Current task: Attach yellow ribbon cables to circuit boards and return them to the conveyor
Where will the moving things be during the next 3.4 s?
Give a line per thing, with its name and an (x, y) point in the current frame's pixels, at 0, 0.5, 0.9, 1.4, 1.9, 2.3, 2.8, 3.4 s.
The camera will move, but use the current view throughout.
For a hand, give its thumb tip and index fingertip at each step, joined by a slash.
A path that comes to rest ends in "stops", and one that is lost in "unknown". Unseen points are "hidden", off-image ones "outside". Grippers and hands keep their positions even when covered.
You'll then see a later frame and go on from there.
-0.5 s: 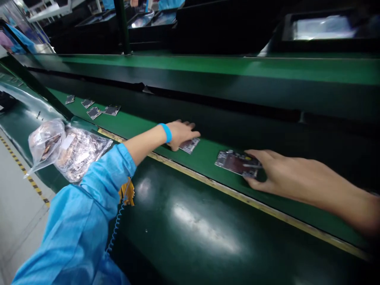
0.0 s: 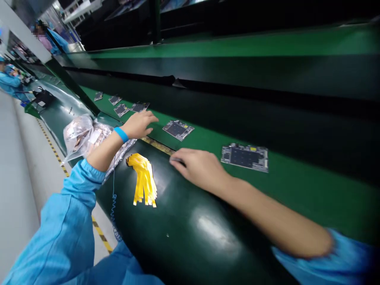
dark circuit board: (245, 157) (245, 157) (245, 157) (266, 155) (266, 159) (276, 157) stops
yellow ribbon cable: hidden hidden (171, 174) (334, 199) (358, 201) (342, 195) (333, 195) (335, 195)
small gray stick tool: (180, 162) (125, 163) (178, 155) (370, 179) outside (358, 168) (349, 165) (341, 161)
left hand: (148, 129)/(156, 121) (117, 149)/(121, 143) (161, 150)/(158, 152) (258, 156)/(261, 159) (291, 161)/(293, 163) (286, 165)/(288, 165) (278, 166)/(289, 165) (274, 174)/(296, 166)
right hand: (173, 159)/(169, 160) (123, 167)/(126, 169) (155, 156)/(165, 163) (310, 166)/(303, 178) (331, 165)/(328, 174) (317, 162)/(322, 172) (314, 162)/(322, 174) (309, 160)/(320, 173)

